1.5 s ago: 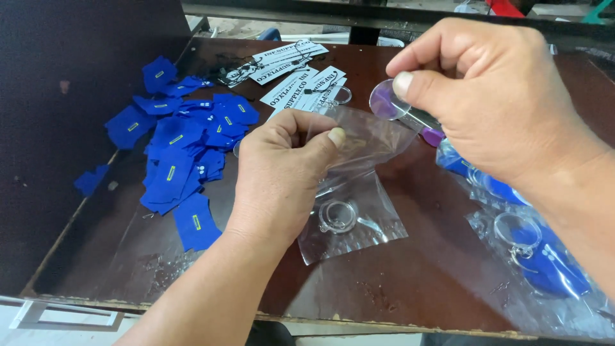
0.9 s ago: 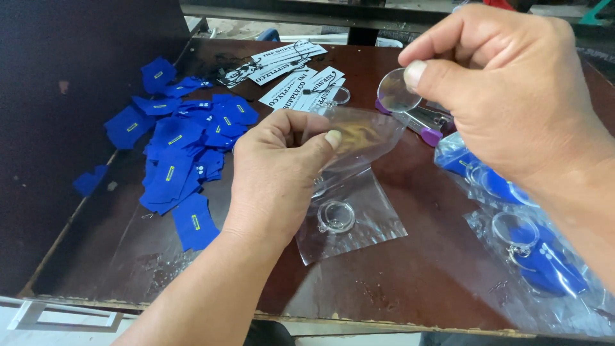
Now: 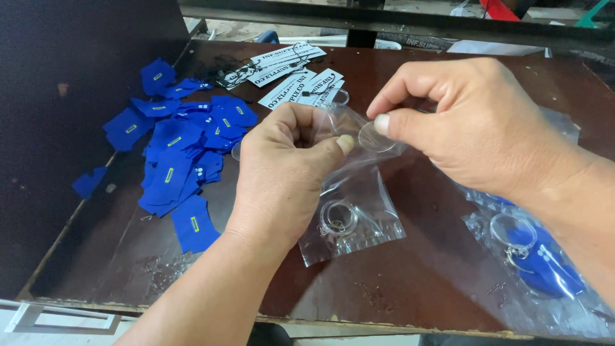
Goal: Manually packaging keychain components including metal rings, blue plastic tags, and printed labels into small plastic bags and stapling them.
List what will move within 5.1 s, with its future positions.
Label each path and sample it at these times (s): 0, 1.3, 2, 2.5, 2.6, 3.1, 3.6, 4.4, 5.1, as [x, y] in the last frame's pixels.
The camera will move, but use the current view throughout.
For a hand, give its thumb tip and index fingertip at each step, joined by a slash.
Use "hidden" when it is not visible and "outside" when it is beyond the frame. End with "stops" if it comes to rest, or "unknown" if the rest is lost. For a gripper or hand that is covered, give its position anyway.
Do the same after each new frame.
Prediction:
clear plastic bag with keyring: [348, 185] [361, 142] [345, 177] [369, 209] [366, 213] [319, 218] [340, 182] [351, 139] [345, 178]
clear round plastic disc: [378, 136] [381, 178] hidden hidden hidden hidden hidden hidden [354, 196]
blue tag with yellow label: hidden hidden hidden hidden hidden hidden [210, 124] [453, 71] [415, 89]
left hand: [349, 138]/[335, 132] [324, 99]/[316, 89] [306, 148]/[315, 162] [347, 198]/[338, 170] [325, 190]/[318, 167] [160, 177]/[189, 170] [301, 160]/[306, 168] [315, 110]/[326, 119] [321, 141]/[326, 142]
right hand: [382, 118]/[374, 123] [394, 81]/[395, 79] [338, 102]/[339, 115] [179, 162]/[159, 135] [182, 168]/[157, 147] [183, 165]/[159, 150] [234, 109]/[214, 100] [467, 86]/[462, 69] [437, 89]/[434, 84]

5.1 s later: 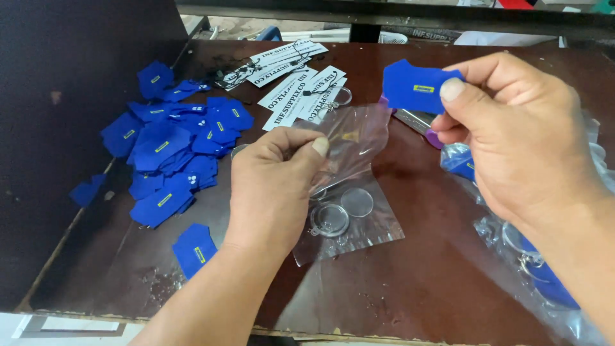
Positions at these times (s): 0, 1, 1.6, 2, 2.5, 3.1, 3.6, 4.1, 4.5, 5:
blue tag with yellow label: [421, 88] [376, 108] [377, 107] [375, 109] [370, 96] [383, 94] [391, 89] [390, 96] [388, 80] [397, 77]
left hand: [322, 144]/[328, 145] [336, 161]/[332, 155] [332, 157]/[330, 156] [333, 157]/[329, 153] [328, 153]/[331, 146] [336, 152]/[341, 148] [338, 150]/[339, 138] [339, 155]/[336, 148] stops
right hand: [445, 88]/[441, 83] [401, 98]/[383, 92] [404, 95]/[382, 96] [402, 95]/[368, 94] [389, 80]/[377, 88] [398, 75]/[380, 79] [405, 70]/[389, 65] [409, 71]/[392, 62] [410, 56]/[396, 49] [423, 51]/[407, 41]

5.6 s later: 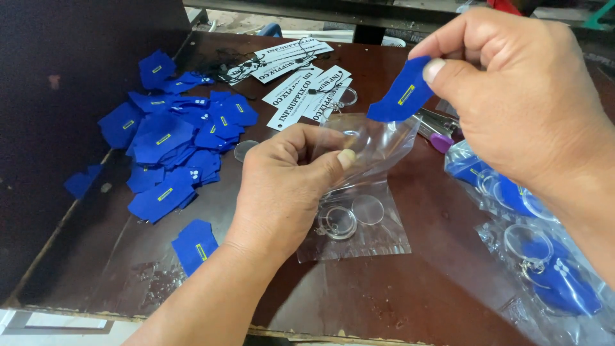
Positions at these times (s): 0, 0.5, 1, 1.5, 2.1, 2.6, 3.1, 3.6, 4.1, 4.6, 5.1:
blue tag with yellow label: [404, 93] [410, 95] [404, 98] [399, 100] [413, 91] [416, 89] [412, 89] [402, 112] [378, 113] [378, 148] [329, 227]
left hand: [349, 155]/[351, 149] [343, 149]/[344, 146] [338, 145]/[338, 144] [346, 155]/[343, 149] [332, 147]/[333, 150] [336, 156]/[334, 164] [348, 166]/[336, 155] [343, 161]/[333, 153] [336, 156]/[330, 148] [336, 151]/[335, 146] [326, 144]/[323, 145]
right hand: [433, 67]/[417, 68] [433, 71]/[408, 75] [418, 79]/[398, 88] [421, 77]/[395, 79] [417, 90]/[412, 71] [422, 81]/[418, 96] [420, 83]/[439, 111] [406, 111]/[435, 142] [374, 98]/[395, 143] [372, 121]/[371, 162] [374, 168]/[370, 184]

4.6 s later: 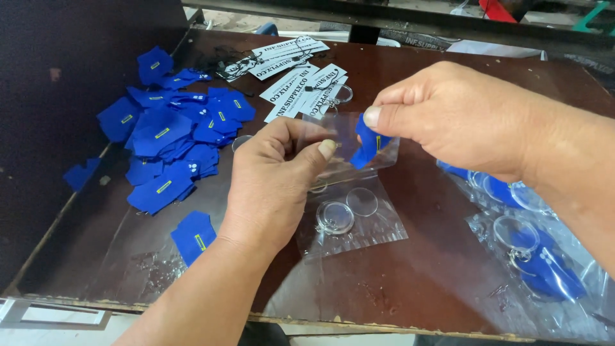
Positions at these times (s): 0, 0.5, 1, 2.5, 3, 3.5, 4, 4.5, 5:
clear plastic bag with keyring: [351, 183] [349, 184] [342, 169] [350, 185] [350, 185] [350, 184] [349, 183] [344, 185] [386, 168]
clear round plastic disc: [361, 201] [364, 205] hidden [361, 208] [360, 208] [360, 208] [360, 207] [357, 205] [386, 224]
blue tag with yellow label: [372, 141] [325, 218] [323, 219] [388, 96] [372, 117] [389, 112] [383, 116] [373, 116] [426, 134]
left hand: [332, 144]/[331, 140] [322, 138]/[319, 139] [313, 133]/[311, 134] [336, 152]/[325, 140] [339, 153]/[327, 143] [335, 150]/[323, 138] [339, 152]/[327, 142] [326, 132]/[318, 134] [381, 154]/[362, 138]
right hand: [366, 115]/[366, 155] [369, 160]/[364, 176] [338, 211]/[341, 190] [410, 55]/[394, 30] [376, 95]/[356, 60] [390, 83]/[372, 78] [377, 86]/[362, 70] [377, 96]/[372, 112] [415, 107]/[411, 106]

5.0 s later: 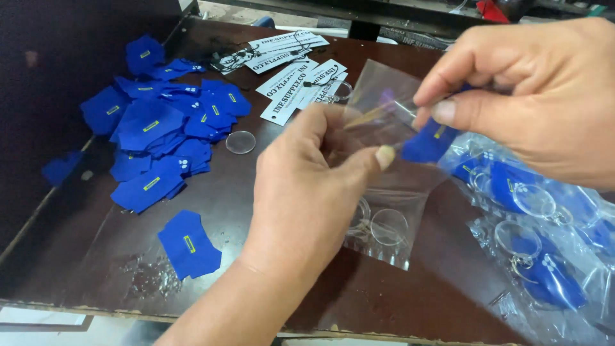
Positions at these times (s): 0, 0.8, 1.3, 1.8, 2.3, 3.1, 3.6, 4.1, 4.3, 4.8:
clear plastic bag with keyring: [389, 168] [416, 105] [362, 138] [383, 146] [422, 138] [387, 131] [347, 179] [364, 200] [384, 219] [382, 216]
clear round plastic disc: [388, 227] [405, 186] hidden hidden hidden [410, 190] [377, 215] [385, 229] [388, 233] [395, 246]
blue tag with yellow label: [434, 133] [429, 147] [371, 160] [387, 192] [430, 189] [411, 134] [356, 181] [362, 195] [376, 197] [375, 203]
left hand: [385, 153]/[365, 136] [350, 147]/[306, 103] [344, 178]/[341, 182] [353, 199]/[349, 206] [356, 211]/[338, 189] [360, 107]/[354, 119] [311, 142]/[316, 129] [321, 180]/[326, 146] [335, 206]/[348, 209] [326, 207]/[338, 204]
right hand: [422, 104]/[419, 103] [460, 43]/[458, 43] [421, 179]/[464, 111] [401, 182]/[383, 192] [452, 179]/[435, 173] [424, 112]/[421, 112] [403, 94]/[402, 69] [225, 111]/[217, 105] [207, 150]/[180, 144] [194, 140]/[189, 138]

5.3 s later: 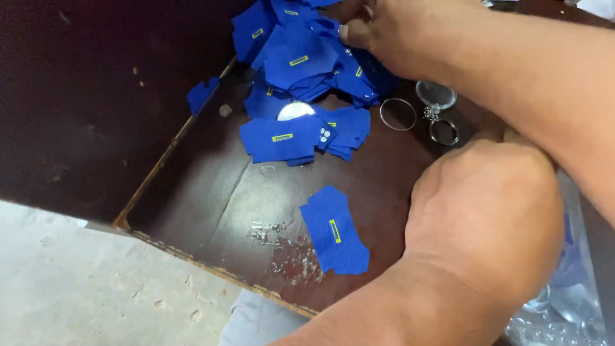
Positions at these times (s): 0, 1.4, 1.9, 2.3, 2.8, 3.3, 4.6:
clear plastic bag with keyring: [567, 269] [568, 237] [576, 230] [600, 236] [577, 234] outside [592, 220]
clear round plastic disc: hidden [595, 303] [596, 306] outside [604, 307] outside hidden
blue tag with yellow label: [571, 240] [592, 250] [599, 251] outside [603, 255] outside [601, 232]
left hand: [520, 211]/[527, 178] [571, 149]/[564, 156] [575, 144]/[582, 146] outside [604, 139]/[595, 146] outside [611, 150]/[608, 149]
right hand: [341, 32]/[337, 23] outside outside outside outside outside outside

